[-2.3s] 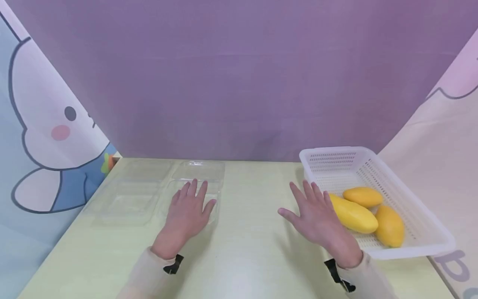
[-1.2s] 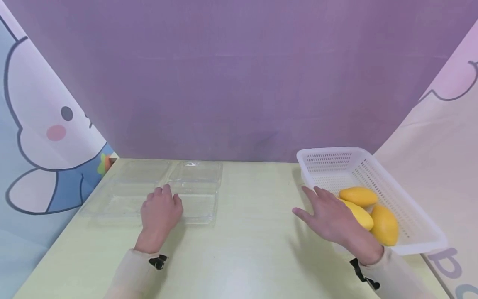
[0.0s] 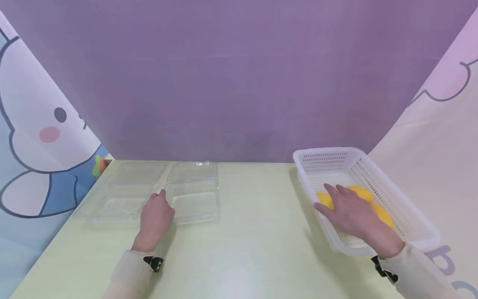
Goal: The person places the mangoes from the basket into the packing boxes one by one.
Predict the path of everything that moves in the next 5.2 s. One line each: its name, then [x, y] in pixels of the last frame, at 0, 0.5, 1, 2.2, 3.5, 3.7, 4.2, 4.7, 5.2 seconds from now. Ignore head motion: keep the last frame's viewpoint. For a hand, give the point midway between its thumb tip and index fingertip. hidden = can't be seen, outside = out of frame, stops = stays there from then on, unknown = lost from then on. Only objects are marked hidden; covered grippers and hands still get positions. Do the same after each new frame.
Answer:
clear plastic clamshell box: [193, 193] [197, 193] [205, 195] [218, 198] [223, 199] stops
left hand: [163, 202] [165, 199] [173, 200] [190, 204] [195, 205] stops
right hand: [318, 195] [322, 195] [326, 194] [332, 204] [335, 210] [335, 211] [332, 213] [331, 209] [337, 205]

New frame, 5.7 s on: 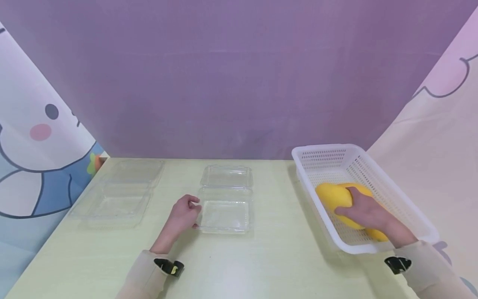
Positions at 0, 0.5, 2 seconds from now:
large yellow mango: [339, 205] [340, 200] [332, 191]
right hand: [339, 199] [340, 195] [331, 186]

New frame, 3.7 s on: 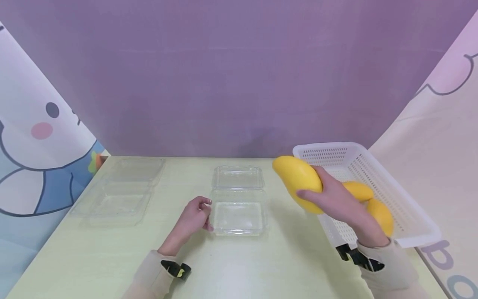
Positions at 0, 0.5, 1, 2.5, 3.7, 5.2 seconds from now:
large yellow mango: [300, 184] [290, 185] [283, 189] [259, 196] [245, 203] [239, 210]
right hand: [299, 179] [291, 182] [284, 187] [260, 194] [246, 201] [236, 210]

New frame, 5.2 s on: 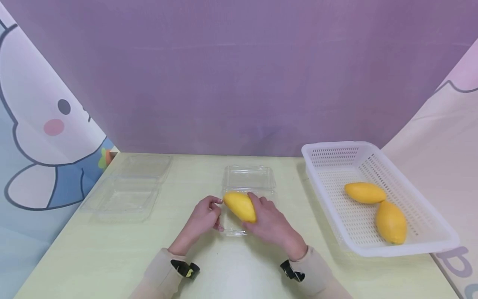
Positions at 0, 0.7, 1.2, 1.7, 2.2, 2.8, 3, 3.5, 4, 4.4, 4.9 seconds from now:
right hand: [243, 209] [241, 211] [241, 213] [247, 198] [260, 180] [267, 175] [268, 176] [270, 180] [271, 183] [272, 180] [275, 173]

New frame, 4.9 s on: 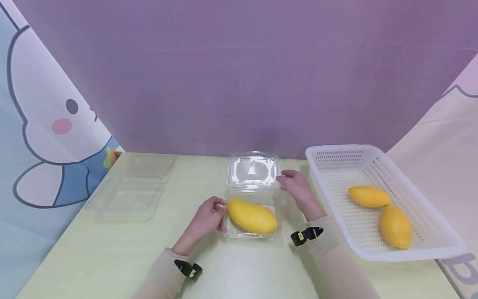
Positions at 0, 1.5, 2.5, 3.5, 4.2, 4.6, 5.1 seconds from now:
clear plastic clamshell box: [252, 196] [252, 198] [251, 206] [252, 211] stops
right hand: [279, 175] [286, 161] [285, 184] [282, 205] [279, 209] stops

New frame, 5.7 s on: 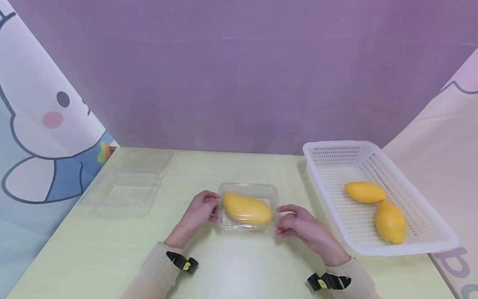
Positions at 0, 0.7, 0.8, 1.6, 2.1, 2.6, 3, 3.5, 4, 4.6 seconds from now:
clear plastic clamshell box: [248, 207] [248, 206] [248, 206] [251, 198] [251, 196] [251, 195] [252, 195] [256, 195] [257, 193] [259, 190]
large yellow mango: [247, 209] [248, 209] [248, 208] [250, 200] [250, 198] [251, 197] [252, 197] [255, 196] [256, 194] [258, 192]
left hand: [217, 201] [217, 201] [217, 201] [220, 203] [221, 203] [223, 202] [224, 201] [228, 200] [225, 204] [205, 202]
right hand: [277, 217] [275, 220] [275, 220] [277, 211] [277, 209] [279, 207] [270, 194] [246, 198] [248, 198] [250, 195]

